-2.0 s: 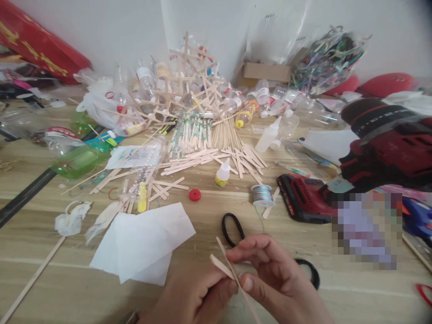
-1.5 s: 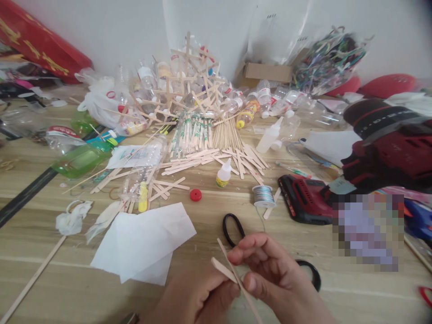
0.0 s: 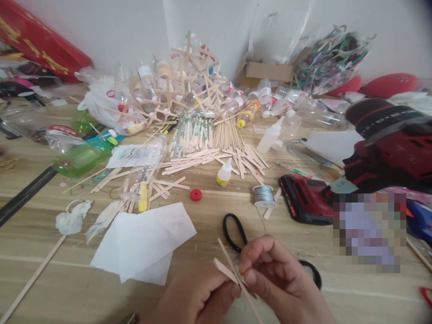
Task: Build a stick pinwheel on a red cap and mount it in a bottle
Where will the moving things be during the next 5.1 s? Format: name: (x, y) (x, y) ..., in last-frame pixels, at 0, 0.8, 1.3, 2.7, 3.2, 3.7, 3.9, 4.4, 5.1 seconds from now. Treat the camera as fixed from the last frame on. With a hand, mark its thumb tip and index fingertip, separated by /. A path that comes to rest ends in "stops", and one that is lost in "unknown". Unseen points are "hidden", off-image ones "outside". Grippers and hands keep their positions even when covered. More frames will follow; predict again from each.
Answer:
wooden stick pinwheel on a skewer: (240, 282) (238, 279) hidden (203, 242) (197, 227) (211, 244) (201, 243) (215, 262) (224, 274)
black scissors: (261, 258) (261, 258) (261, 258) (261, 258) (297, 306) (317, 288) (302, 261) (278, 280) (253, 281)
left hand: (239, 287)/(237, 310) (239, 276)/(242, 302) unknown
right hand: (244, 269)/(248, 267) (247, 265)/(242, 246) (246, 255)/(235, 256) (302, 272)/(277, 266) outside (349, 318)/outside (301, 276)/(289, 281) (270, 286)/(246, 258) (259, 299)/(232, 275)

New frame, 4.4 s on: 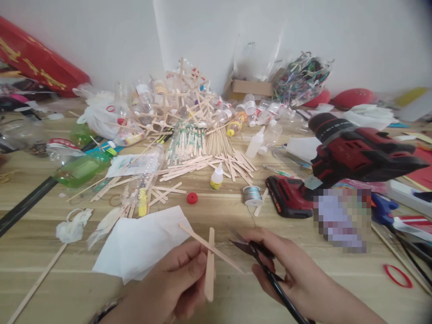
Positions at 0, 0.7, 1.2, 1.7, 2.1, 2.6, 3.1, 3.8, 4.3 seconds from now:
wooden stick pinwheel on a skewer: (211, 249) (218, 259) (221, 260) (223, 262) (223, 262) (220, 257) (218, 258) (220, 263) (221, 263)
black scissors: (263, 261) (244, 266) (241, 267) (242, 269) (242, 270) (247, 267) (242, 266) (240, 270) (241, 271)
left hand: (213, 254)/(208, 281) (221, 259)/(217, 284) (226, 263)/(225, 285) (231, 267)/(229, 286) (228, 255)/(224, 279) (225, 258)/(215, 283) (222, 259)/(217, 285) (226, 263)/(220, 286) (231, 270)/(221, 287)
right hand: (258, 270)/(237, 246) (250, 282)/(226, 264) (243, 281)/(227, 269) (241, 282)/(227, 272) (243, 282)/(227, 271) (236, 267)/(233, 266) (243, 272)/(231, 269) (237, 293)/(228, 272) (235, 277)/(233, 278)

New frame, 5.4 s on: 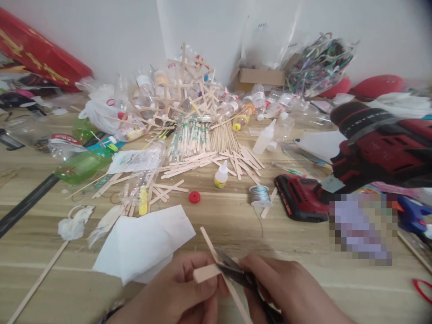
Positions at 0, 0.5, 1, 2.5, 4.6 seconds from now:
wooden stick pinwheel on a skewer: (219, 268) (222, 274) (221, 271) (228, 289) (226, 288)
black scissors: hidden hidden (245, 284) (253, 238) (253, 238)
left hand: (226, 272)/(226, 290) (231, 278)/(226, 295) (229, 271)/(223, 294) (233, 285)/(227, 314) (227, 283)/(232, 320)

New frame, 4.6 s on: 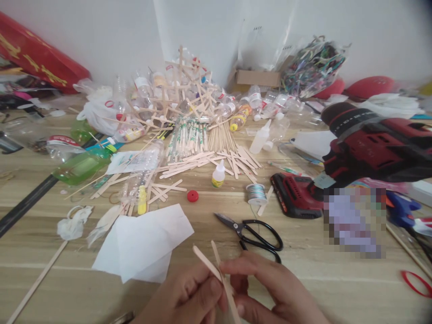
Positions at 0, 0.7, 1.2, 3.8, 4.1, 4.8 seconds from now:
wooden stick pinwheel on a skewer: (222, 280) (225, 301) (224, 297) (203, 251) (191, 170) (279, 156)
left hand: (223, 274)/(229, 311) (237, 306)/outside (234, 298)/outside (211, 246)/(219, 268) (197, 167)/(211, 179) (195, 200)/(194, 200)
right hand: (231, 308)/(217, 272) (235, 305)/(223, 321) (235, 298)/(233, 313) unknown

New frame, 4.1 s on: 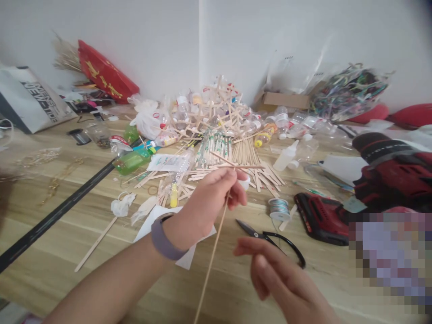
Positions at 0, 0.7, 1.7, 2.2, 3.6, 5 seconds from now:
wooden stick pinwheel on a skewer: (232, 174) (308, 173) (359, 156) (284, 210) (251, 267) (252, 283)
red bottle cap: (219, 200) (220, 201) (217, 262) (229, 261) (238, 288) (234, 299)
left hand: (236, 172)/(247, 183) (219, 204)/(219, 204) (226, 282)/(222, 266) (241, 264)/(237, 264) (257, 261)/(244, 279) (265, 300)/(248, 316)
right hand: (255, 265)/(238, 246) (268, 232)/(260, 237) (280, 210)/(274, 213) (268, 216)/(249, 222) (260, 270)/(245, 264) (264, 289)/(248, 285)

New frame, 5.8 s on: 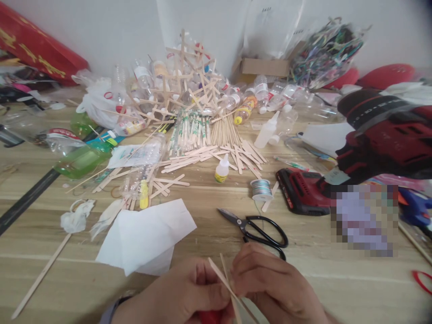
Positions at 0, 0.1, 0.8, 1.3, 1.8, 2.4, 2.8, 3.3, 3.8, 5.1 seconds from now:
wooden stick pinwheel on a skewer: (231, 292) (231, 291) (230, 291) (230, 291) (230, 290) (231, 296) (231, 297) (234, 293) (234, 295) (237, 300)
left hand: (246, 292)/(228, 317) (247, 292)/(227, 321) (245, 301)/outside (244, 303)/outside (240, 289)/(228, 321) (245, 303)/outside (242, 298)/outside (245, 300)/outside (242, 302)/outside (245, 294)/outside
right hand: (243, 288)/(229, 298) (242, 286)/(229, 299) (241, 297)/(225, 301) (240, 291)/(225, 300) (239, 288)/(229, 293) (238, 292)/(231, 307) (238, 295)/(230, 309) (244, 292)/(230, 290) (252, 322)/(229, 289) outside/(230, 294)

